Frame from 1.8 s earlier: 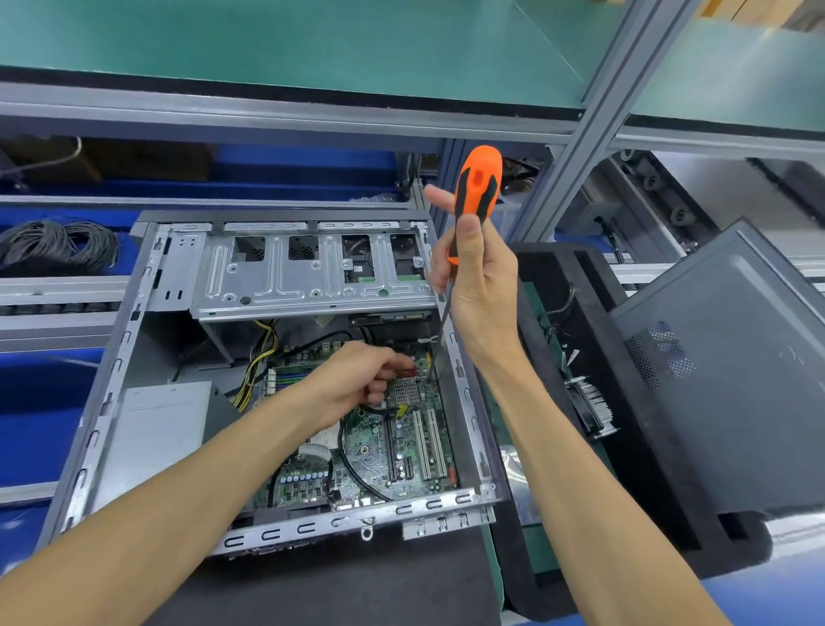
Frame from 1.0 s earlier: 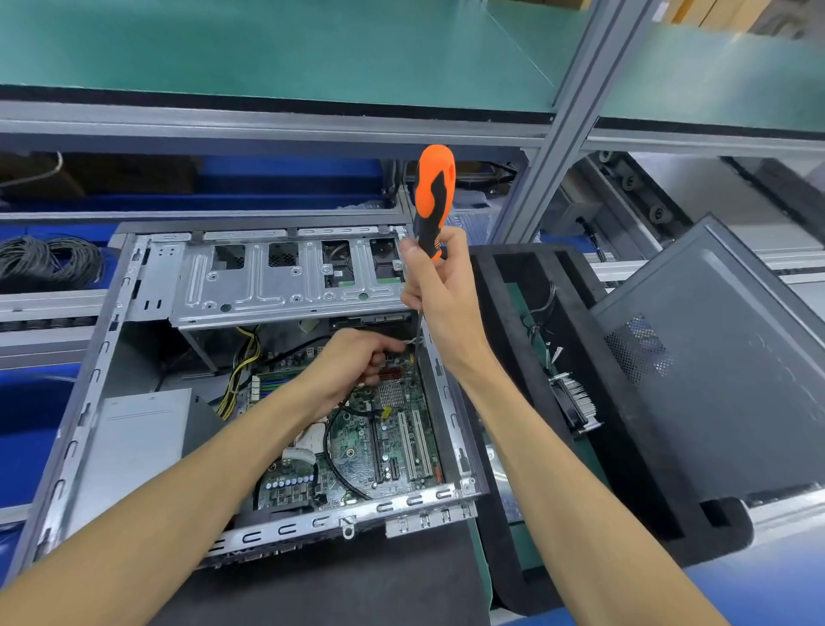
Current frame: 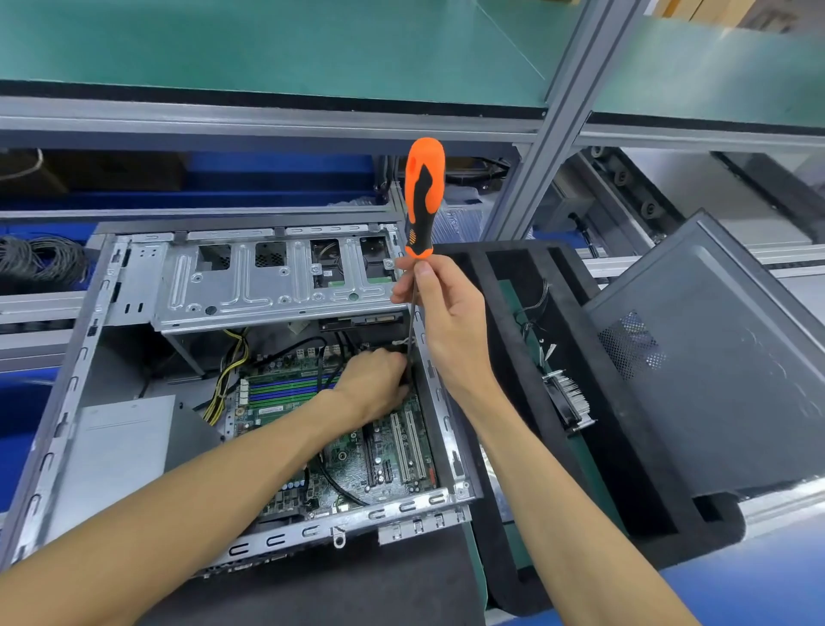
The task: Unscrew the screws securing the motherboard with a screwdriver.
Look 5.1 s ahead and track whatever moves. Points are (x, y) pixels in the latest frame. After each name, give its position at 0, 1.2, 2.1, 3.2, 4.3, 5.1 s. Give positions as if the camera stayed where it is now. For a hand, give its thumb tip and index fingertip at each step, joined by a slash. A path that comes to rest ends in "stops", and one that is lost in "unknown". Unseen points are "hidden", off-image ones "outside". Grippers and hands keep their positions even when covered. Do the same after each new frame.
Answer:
orange and black screwdriver: (421, 222) (419, 194) (382, 67) outside (142, 170) (157, 174)
left hand: (407, 382)/(396, 375) (339, 357)/(312, 361) (239, 392)/(235, 358) (270, 400)/(239, 347) (277, 399)/(237, 347) (257, 375)/(256, 392)
right hand: (423, 268)/(399, 267) (382, 196)/(384, 209) (325, 72)/(335, 144) outside/(204, 78) (101, 193)/(158, 223) (94, 199)/(169, 221)

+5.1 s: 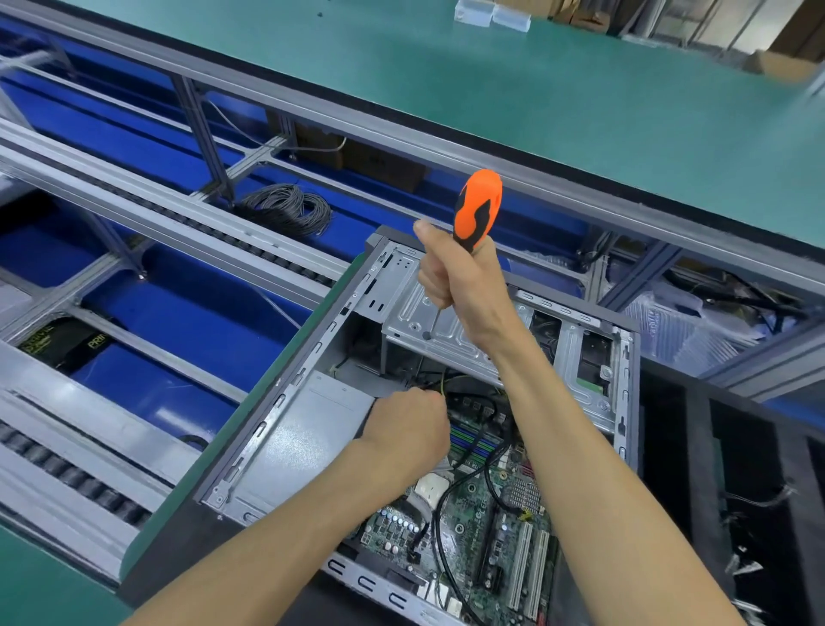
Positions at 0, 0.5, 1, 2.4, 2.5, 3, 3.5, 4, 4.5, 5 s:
orange and black screwdriver: (470, 227) (467, 228) (467, 230) (451, 223) (452, 224) (453, 227) (452, 230) (457, 230) (468, 223) (479, 190)
left hand: (432, 410)/(425, 425) (421, 345)/(440, 351) (443, 303)/(451, 315) (442, 303)/(427, 304) (438, 301)/(426, 315) (429, 308)/(434, 316) (441, 311)/(422, 308) (439, 316)/(425, 323) (386, 340)/(403, 340) (407, 373)/(424, 365)
right hand: (414, 228)/(459, 268) (408, 242)/(460, 270) (413, 235)/(441, 284) (430, 238)/(418, 237) (430, 240)/(414, 238) (429, 251)/(414, 242) (423, 259)/(409, 240) (425, 250)/(415, 245) (437, 236)/(428, 242) (448, 204)/(435, 212)

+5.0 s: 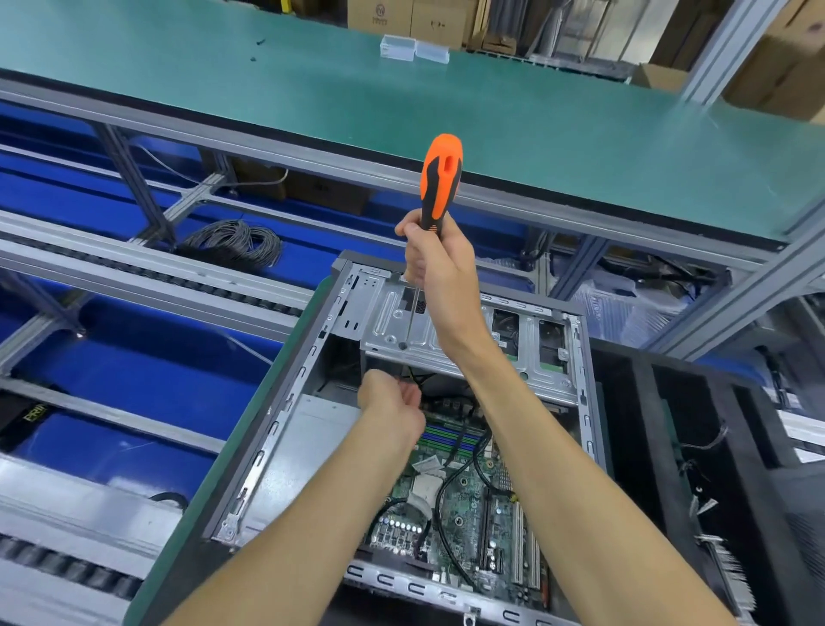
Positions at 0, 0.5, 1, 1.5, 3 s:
orange and black screwdriver: (434, 212) (460, 202) (611, 162) (690, 370) (736, 418)
left hand: (389, 385)/(404, 374) (398, 364)/(402, 358) (414, 396)/(419, 385) (502, 402)/(510, 400) (660, 441)/(674, 443)
right hand: (409, 226)/(399, 235) (433, 221)/(422, 228) (563, 172)/(563, 176) (677, 354)/(694, 372) (730, 388)/(740, 428)

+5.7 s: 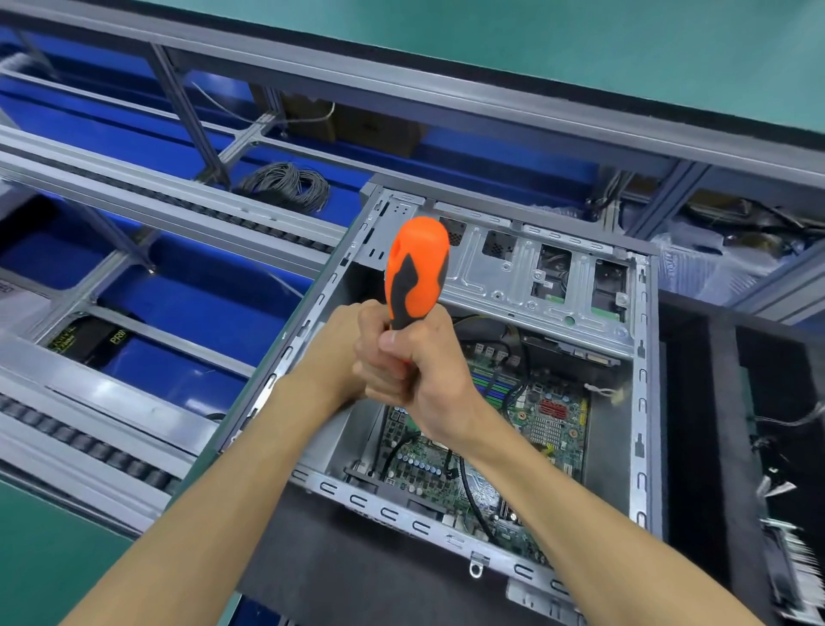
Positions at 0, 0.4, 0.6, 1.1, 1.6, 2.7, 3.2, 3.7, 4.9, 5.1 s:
orange and black screwdriver: hidden hidden hidden (368, 335) (353, 366) (306, 381) (309, 368) (319, 357) (326, 340) (311, 352)

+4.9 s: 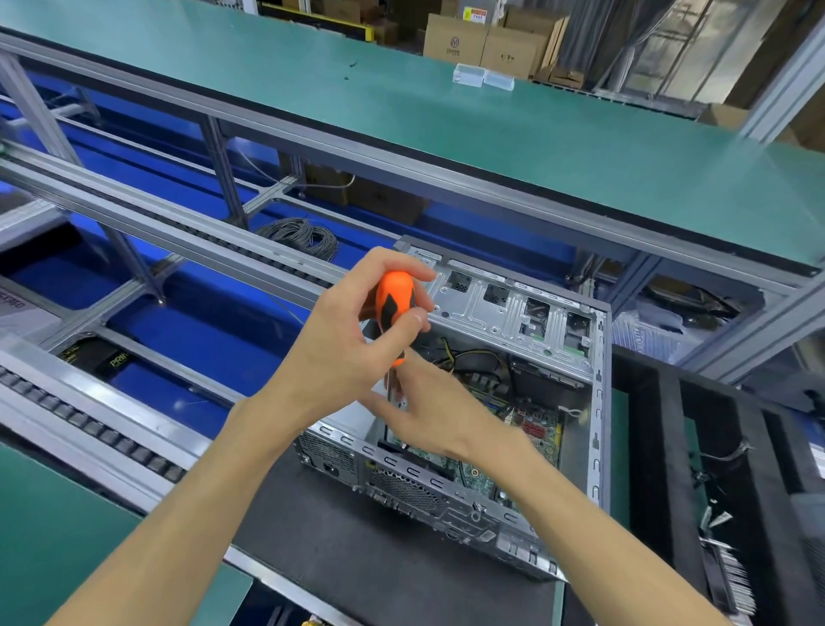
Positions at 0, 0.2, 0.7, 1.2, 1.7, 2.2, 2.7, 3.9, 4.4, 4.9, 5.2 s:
orange and black screwdriver: (394, 329) (392, 331) (489, 249) (622, 178) (717, 204) (643, 304) (641, 303) (619, 396) (624, 402) (627, 395) (624, 390)
left hand: (422, 311)/(430, 277) (430, 288)/(440, 261) (363, 314)/(393, 315) (459, 364)/(462, 380) (465, 377)/(456, 394) (515, 347)/(524, 364) (527, 459)/(532, 467) (484, 509)/(477, 505) stops
right hand: (363, 389)/(374, 375) (364, 362)/(381, 400) (433, 275)/(449, 329) (553, 199)/(584, 249) (638, 218)/(662, 267) (581, 315)/(610, 352) (657, 296)/(614, 301) (641, 373)/(590, 407) (648, 383)/(593, 418) (648, 378)/(596, 411) (642, 374)/(593, 406)

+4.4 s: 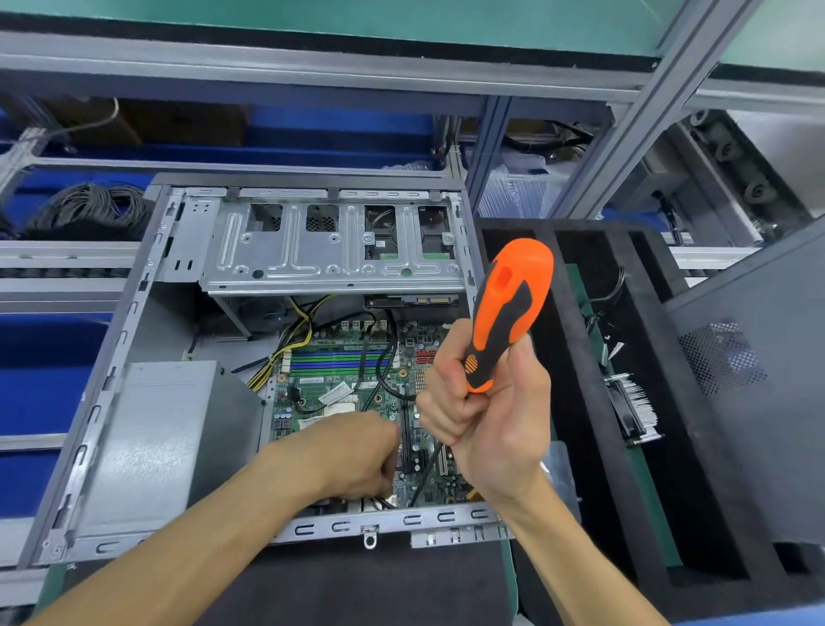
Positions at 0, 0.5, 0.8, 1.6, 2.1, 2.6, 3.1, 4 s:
orange and black screwdriver: (487, 356) (489, 345) (484, 337) (455, 402) (444, 444) (446, 409) (459, 409) (440, 394)
left hand: (393, 479)/(389, 478) (393, 480)/(387, 479) (391, 478)/(386, 481) (384, 262)/(444, 289) (509, 403)/(496, 350) (437, 488)/(474, 505) (449, 466)/(433, 470) (455, 450)/(385, 485)
right hand: (510, 321)/(457, 388) (509, 312)/(458, 378) (499, 307)/(451, 372) (477, 369)/(438, 436) (437, 435)/(412, 338) (407, 350)/(435, 387) (477, 258)/(451, 390) (419, 313)/(439, 315)

